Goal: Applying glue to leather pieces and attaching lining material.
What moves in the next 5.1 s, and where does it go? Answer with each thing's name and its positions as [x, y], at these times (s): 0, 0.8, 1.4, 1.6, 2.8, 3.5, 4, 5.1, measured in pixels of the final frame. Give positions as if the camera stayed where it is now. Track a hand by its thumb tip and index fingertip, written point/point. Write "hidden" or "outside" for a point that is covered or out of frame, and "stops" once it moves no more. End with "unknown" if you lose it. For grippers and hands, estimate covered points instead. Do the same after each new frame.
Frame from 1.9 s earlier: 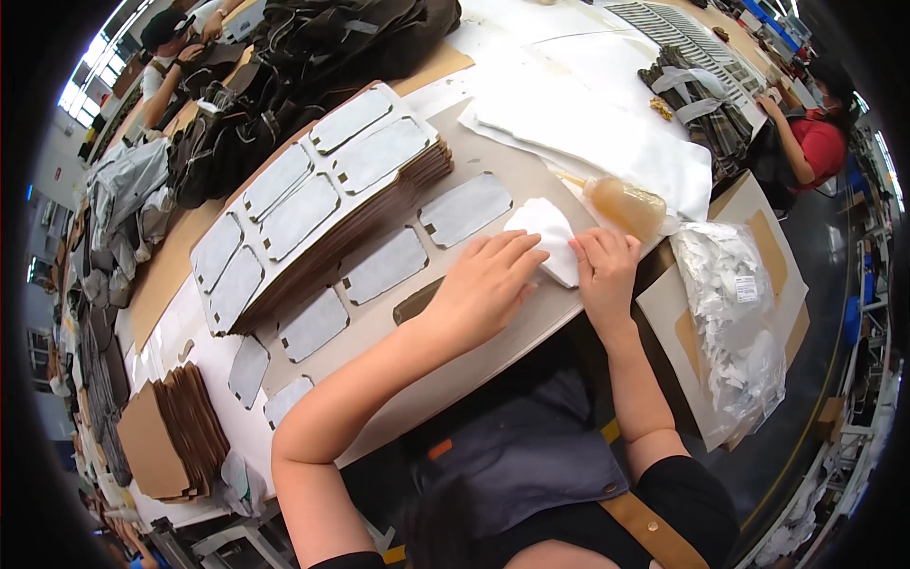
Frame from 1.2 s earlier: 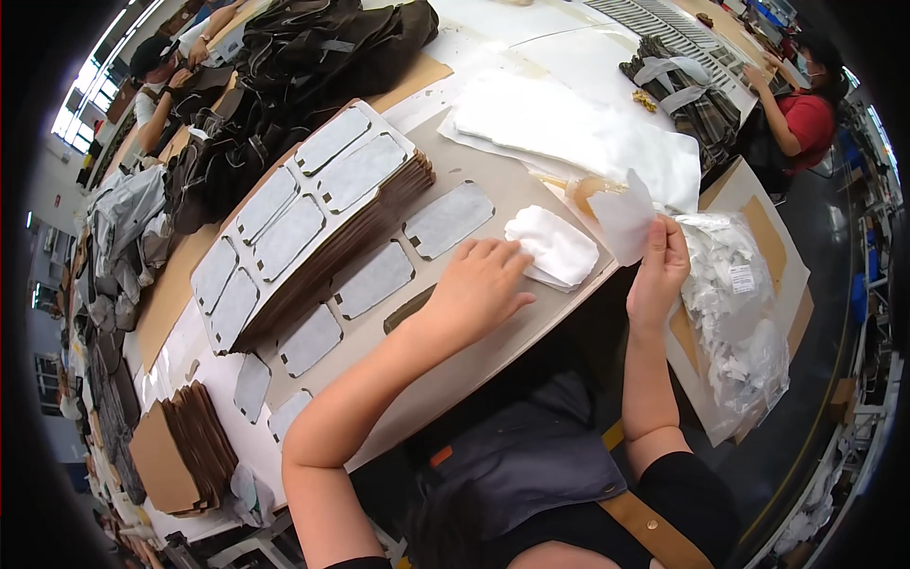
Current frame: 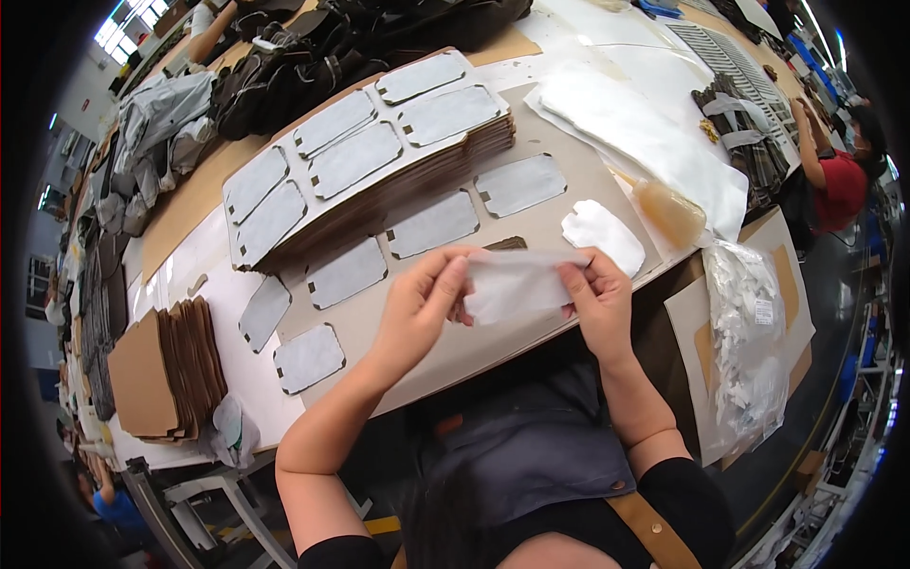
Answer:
white lining piece: [518, 286] [491, 282] [491, 280] [492, 281] [488, 280] stops
left hand: [463, 266]/[481, 257] [394, 280]/[403, 265] [390, 307]/[427, 278] [388, 309]/[425, 278] [395, 309]/[432, 283] [419, 327]/[454, 306] stops
right hand: [561, 263]/[553, 266] [518, 260]/[519, 264] [519, 258]/[523, 263] [522, 260]/[525, 265] [520, 258]/[519, 263] [520, 256]/[520, 259] [532, 272]/[528, 240] [518, 293]/[513, 250]

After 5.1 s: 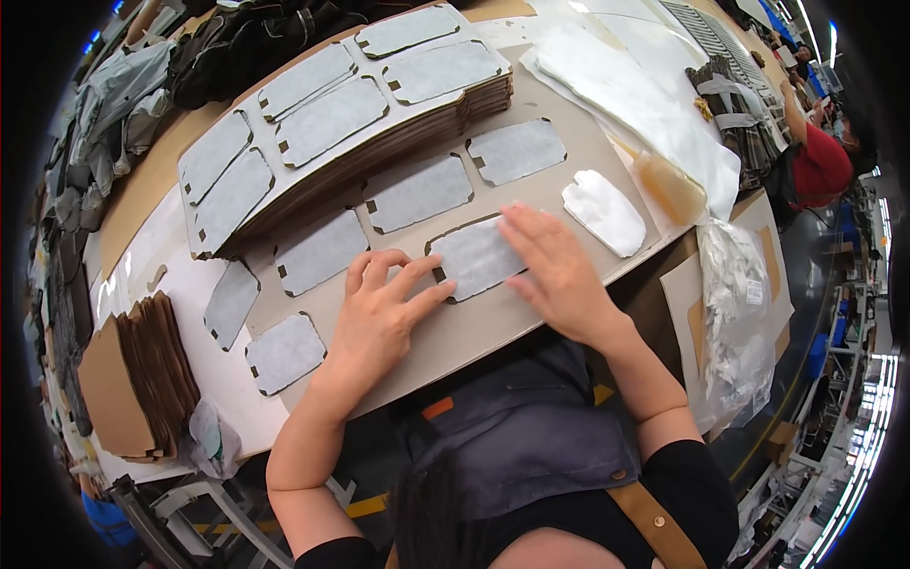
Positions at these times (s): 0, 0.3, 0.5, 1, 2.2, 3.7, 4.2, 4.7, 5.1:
left hand: [406, 309]/[445, 284] [406, 308]/[447, 284] [406, 305]/[438, 271] [481, 355]/[481, 278] [425, 284]/[421, 238] [416, 283]/[422, 248] [417, 284]/[423, 249] [414, 281]/[420, 246] [412, 277]/[413, 235]
right hand: [516, 269]/[513, 223] [491, 318]/[501, 229] [503, 308]/[530, 219] [508, 346]/[521, 260] [525, 240]/[533, 213] [532, 210]/[534, 205] [532, 211]/[533, 205] [526, 224]/[532, 214] [528, 226]/[529, 197]

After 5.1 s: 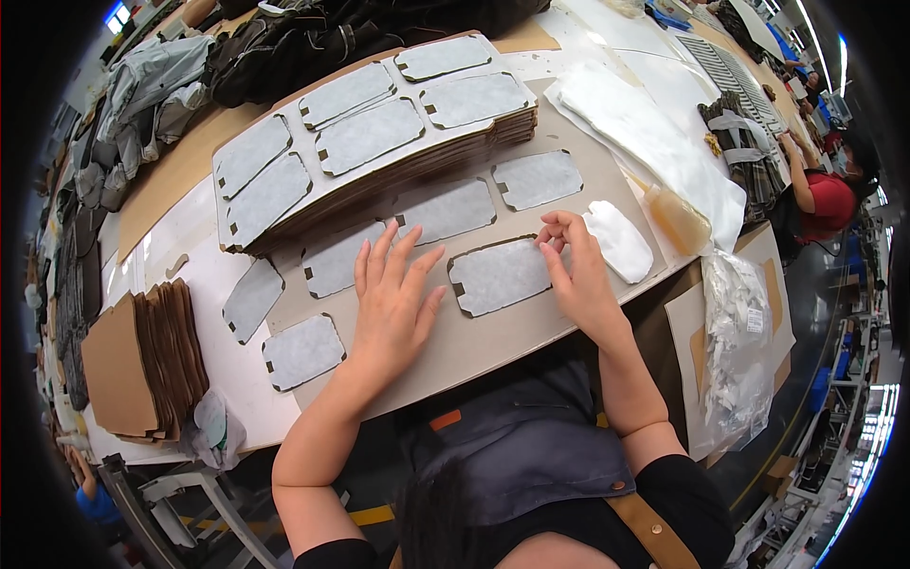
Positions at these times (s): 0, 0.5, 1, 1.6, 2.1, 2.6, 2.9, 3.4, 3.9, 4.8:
white lining piece: [500, 275] [501, 275] [488, 284] [472, 282] [484, 99] [472, 98] stops
dark brown leather piece: [500, 273] [501, 274] [487, 276] [472, 282] [484, 99] [472, 98] stops
amber glue squeeze bottle: [677, 220] [677, 220] [677, 220] [677, 220] [677, 220] [677, 220] [677, 220] [675, 217] [695, 215] [628, 276]
left hand: [432, 290]/[437, 251] [433, 292]/[439, 257] [442, 294]/[438, 245] [433, 281]/[427, 270] [424, 272]/[419, 234] [433, 283]/[436, 249] [432, 281]/[441, 252] [434, 287]/[424, 289] [419, 271]/[411, 274] [407, 269]/[403, 273]
right hand: [544, 250]/[547, 223] [540, 243]/[546, 234] [522, 266]/[523, 245] [525, 266]/[517, 234] [534, 71]/[525, 55] [520, 77]/[514, 73] [528, 67]/[519, 79] [694, 213]/[707, 198] [696, 228]/[719, 213] [629, 293]/[671, 259]

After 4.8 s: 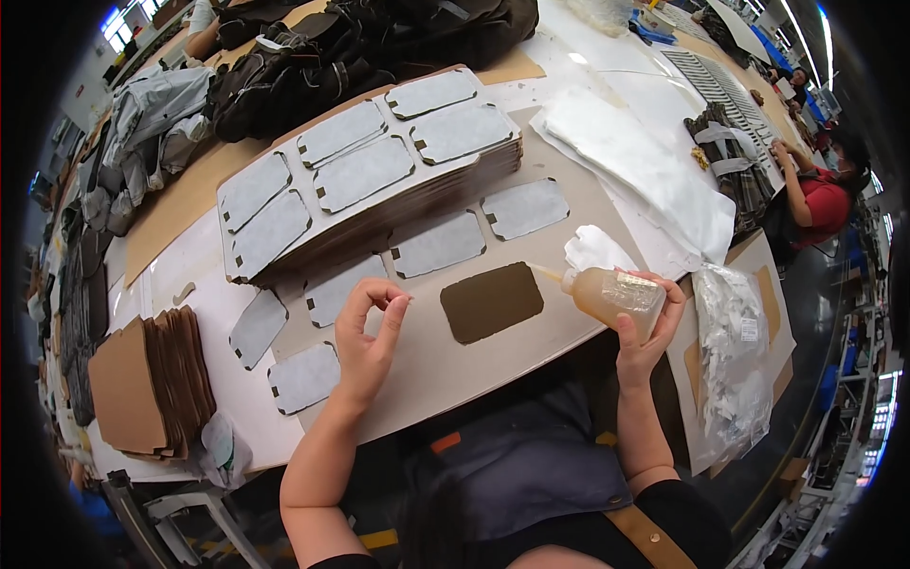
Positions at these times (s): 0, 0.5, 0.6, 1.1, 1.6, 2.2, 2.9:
amber glue squeeze bottle: [614, 297] [607, 302] [606, 301] [603, 307] [585, 312] [544, 322] [523, 260]
right hand: [616, 313]/[657, 277] [607, 319]/[651, 284] [605, 320]/[650, 284] [600, 327]/[648, 293] [581, 334]/[632, 296] [536, 351]/[589, 303] [568, 274]/[579, 200]

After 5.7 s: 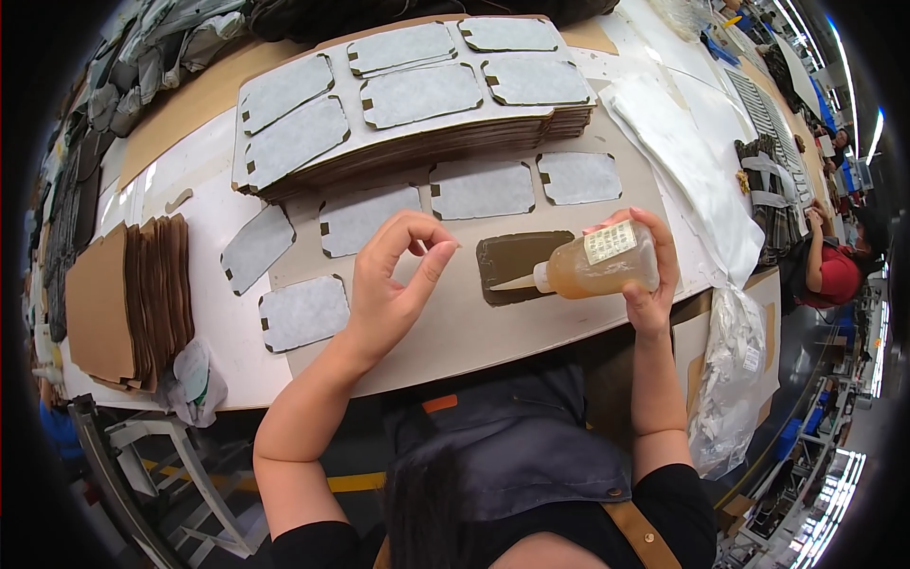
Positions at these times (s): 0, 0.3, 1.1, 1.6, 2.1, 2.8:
amber glue squeeze bottle: [597, 263] [603, 274] [668, 220] [665, 227] [674, 277] [641, 350]
right hand: [625, 291]/[629, 205] [634, 300]/[632, 210] [692, 232]/[699, 182] [685, 237]/[695, 189] [701, 293]/[701, 244] [627, 387]/[696, 342]

